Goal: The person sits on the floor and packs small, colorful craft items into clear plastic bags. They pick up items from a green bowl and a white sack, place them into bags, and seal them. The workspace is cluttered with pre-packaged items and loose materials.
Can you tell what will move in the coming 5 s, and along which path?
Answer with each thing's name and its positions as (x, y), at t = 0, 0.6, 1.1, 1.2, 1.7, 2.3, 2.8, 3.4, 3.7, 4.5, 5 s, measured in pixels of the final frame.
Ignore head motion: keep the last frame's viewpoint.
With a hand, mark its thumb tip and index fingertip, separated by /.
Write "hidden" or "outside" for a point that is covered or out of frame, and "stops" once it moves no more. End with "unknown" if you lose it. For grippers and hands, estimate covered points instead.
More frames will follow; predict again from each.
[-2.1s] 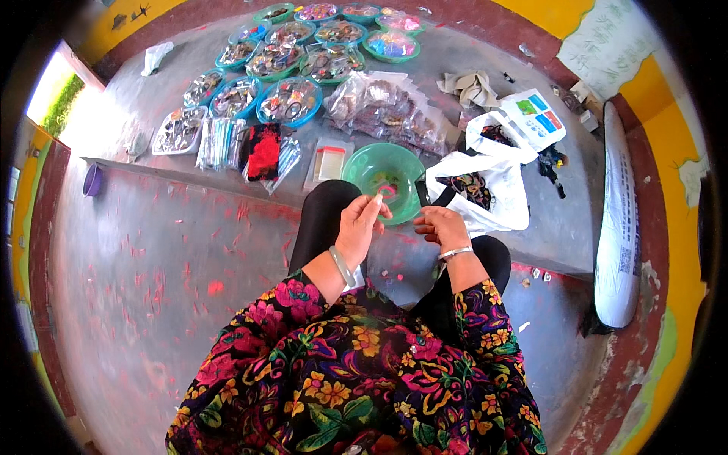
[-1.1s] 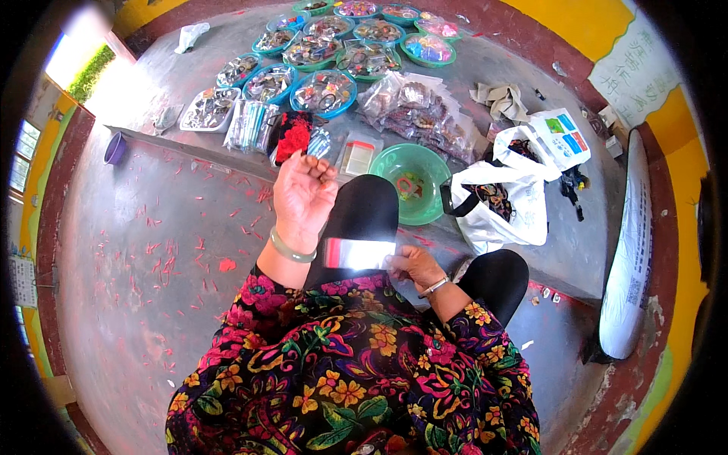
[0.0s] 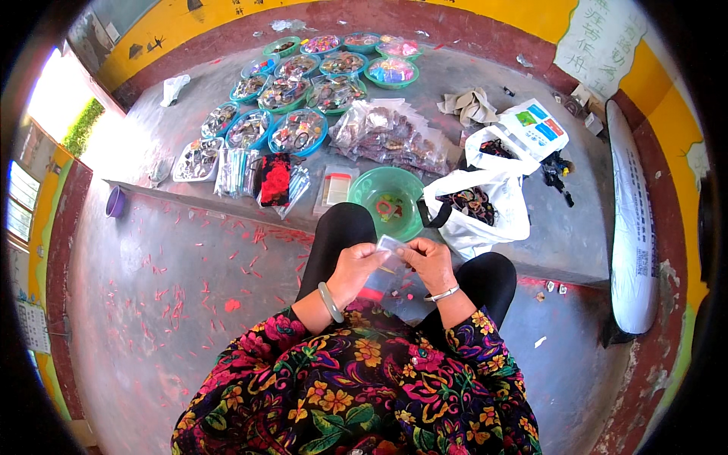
stack of clear plastic bags with red strip: (381, 268) (376, 266) (365, 264) (361, 262) (329, 251) (330, 311) (346, 306) stops
single clear plastic bag with red strip: hidden hidden (408, 254) (420, 241) (426, 226) (423, 226) (426, 222) (403, 212) (415, 220) (423, 220) (424, 221)
left hand: (386, 256)/(390, 255) (372, 247)/(379, 247) (359, 245)/(366, 244) (354, 244)/(361, 242) (333, 234)/(335, 229) (344, 302)/(355, 294) (362, 232)/(371, 234) (395, 207)/(403, 205) (407, 219)/(416, 218) (410, 226)/(413, 227) (412, 230)/(416, 231)
right hand: (400, 252)/(404, 255) (404, 246)/(402, 249) (420, 238)/(416, 241) (428, 234)/(422, 236) (437, 227)/(434, 234) (435, 228)/(432, 236) (438, 227)/(434, 227) (420, 240)/(423, 224) (415, 238)/(413, 241) (427, 233)/(425, 235) (426, 234)/(427, 236)

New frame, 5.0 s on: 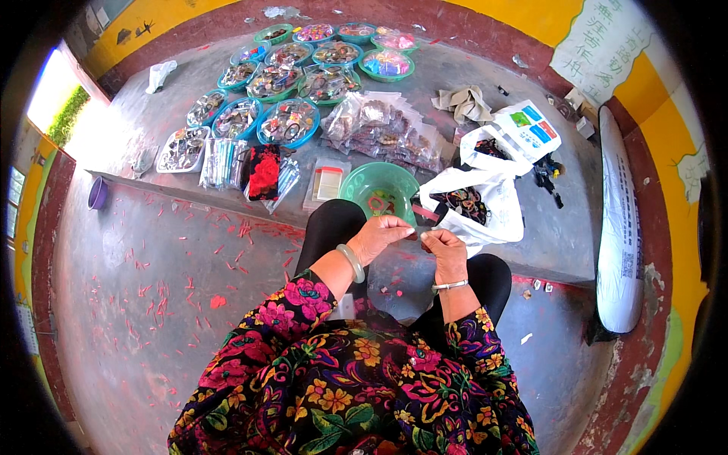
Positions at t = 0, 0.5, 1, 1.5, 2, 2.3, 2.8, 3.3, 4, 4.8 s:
single clear plastic bag with red strip: (422, 222) (424, 222) (422, 223) (415, 232) (413, 246) (412, 246) (404, 242) (407, 246) (400, 243) (399, 245)
left hand: (410, 230)/(413, 231) (409, 231)/(414, 231) (410, 231)/(415, 230) (408, 227)/(414, 228) (406, 246)/(413, 241) (411, 249)/(413, 247) (403, 235)/(402, 238) (405, 247)/(398, 246) stops
right hand: (423, 235)/(425, 237) (420, 239)/(420, 238) (418, 240)/(423, 243) (414, 246)/(420, 248) (419, 253)/(424, 250) (422, 251)/(422, 247) (415, 242)/(422, 240) (415, 248)/(421, 249) (408, 260)/(406, 254) (405, 264)/(406, 262)

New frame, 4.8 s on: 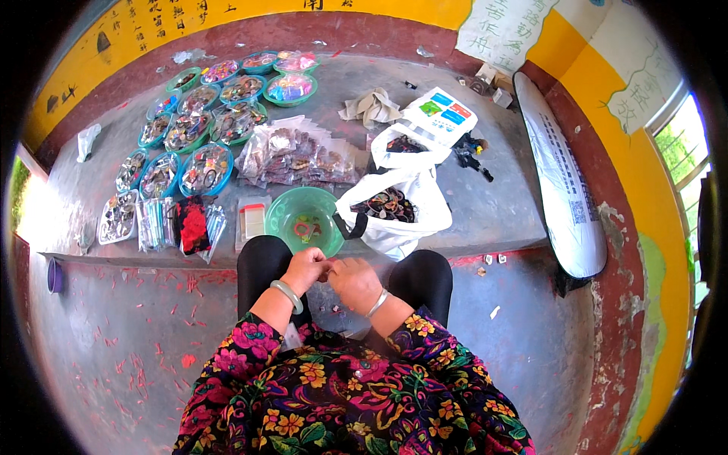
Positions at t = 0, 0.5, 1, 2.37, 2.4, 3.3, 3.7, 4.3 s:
single clear plastic bag with red strip: (328, 265) (332, 271) (340, 264) (335, 258) (335, 258) (332, 262) (336, 250) (339, 251)
left hand: (333, 262)/(326, 265) (332, 265)/(329, 267) (339, 275)/(343, 264) (342, 268)/(339, 254) (341, 267)/(338, 253) (327, 255)/(329, 253) (330, 252)/(333, 250) (334, 251)/(341, 251)
right hand: (337, 281)/(337, 279) (338, 291)/(336, 285) (349, 261)/(350, 259) (353, 266)/(351, 262) (355, 267)/(353, 263) (339, 288)/(335, 282) (401, 201)/(399, 203) (390, 207)/(392, 202)

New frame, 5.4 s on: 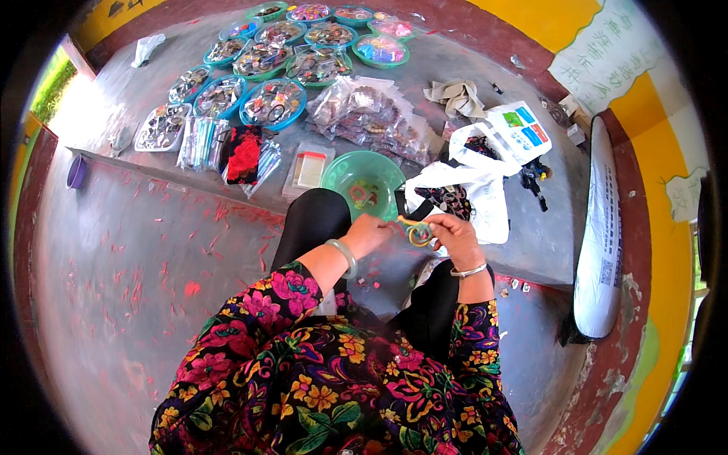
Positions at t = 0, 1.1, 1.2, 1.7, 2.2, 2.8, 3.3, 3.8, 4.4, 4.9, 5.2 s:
colorful braided cord bracelet: (417, 232) (406, 240) (407, 238) (409, 238) (404, 241) (417, 226) (413, 231) (412, 234) (413, 234) stops
left hand: (391, 231)/(393, 229) (400, 236)/(395, 238) (401, 239)/(395, 241) (399, 238)/(398, 241) (399, 238)/(397, 240) (400, 228)/(402, 231) (400, 231)/(402, 237) (399, 230)/(402, 237) (400, 231)/(404, 234) (402, 233)/(406, 241) (402, 233)/(409, 240)
right hand: (431, 226)/(425, 221) (411, 234)/(412, 230) (410, 235)/(411, 228) (412, 233)/(412, 232) (413, 235)/(409, 229) (421, 227)/(427, 197) (422, 230)/(419, 223) (423, 232)/(417, 227) (416, 233)/(414, 227) (415, 235)/(415, 225) (415, 236)/(414, 231)

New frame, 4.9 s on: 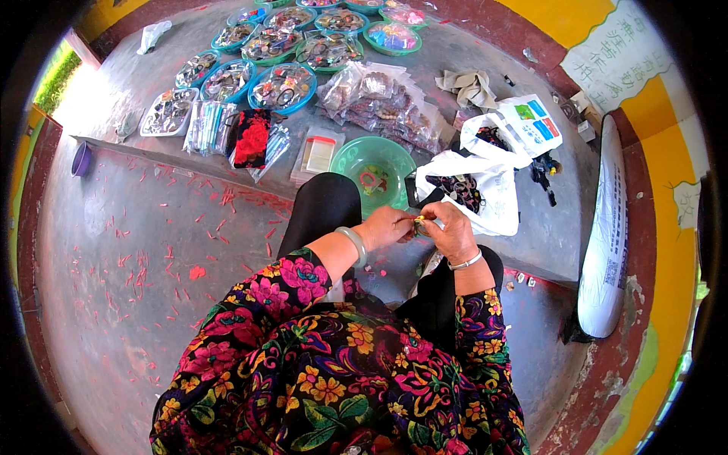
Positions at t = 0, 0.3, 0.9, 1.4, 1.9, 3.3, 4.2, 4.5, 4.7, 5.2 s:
colorful braided cord bracelet: (419, 224) (421, 228) (419, 230) (420, 200) (422, 207) (419, 216) (417, 217) (410, 221) stops
left hand: (412, 220)/(415, 229) (412, 220)/(418, 228) (414, 222)/(420, 227) (405, 202)/(412, 206) (408, 207)/(418, 211) (411, 211)/(421, 212) (410, 205)/(420, 209) stops
right hand: (425, 223)/(425, 213) (425, 224)/(424, 219) (425, 225)/(424, 222) (436, 215)/(433, 199) (433, 221)/(425, 209) (428, 224)/(424, 216) (417, 229)/(417, 218) (416, 228)/(415, 214) (415, 227)/(413, 211) (413, 225)/(413, 217)

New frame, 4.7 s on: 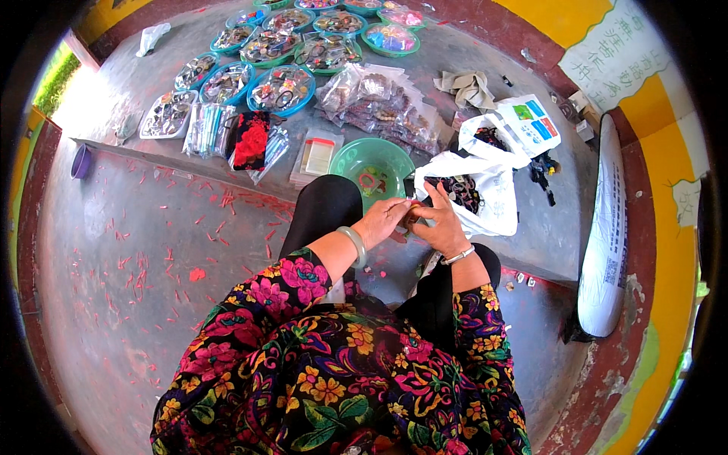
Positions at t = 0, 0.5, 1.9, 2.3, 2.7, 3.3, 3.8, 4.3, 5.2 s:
single clear plastic bag with red strip: (404, 225) (405, 223) (405, 227) (404, 231) (405, 225) (405, 226) (404, 224) (408, 211) (411, 210)
left hand: (406, 202)/(417, 206) (408, 206)/(417, 208) (413, 227)/(420, 217) (413, 230)/(421, 218) (412, 222)/(417, 212) (411, 225)/(418, 215) (407, 224)/(413, 217) (407, 202)/(414, 202) (406, 200)/(412, 200)
right hand: (414, 227)/(412, 212) (413, 226)/(412, 218) (417, 225)/(416, 217) (408, 228)/(410, 225) (419, 215)/(421, 207) (414, 226)/(414, 220) (416, 213)/(416, 205) (416, 210)/(415, 206) (425, 202)/(423, 204)

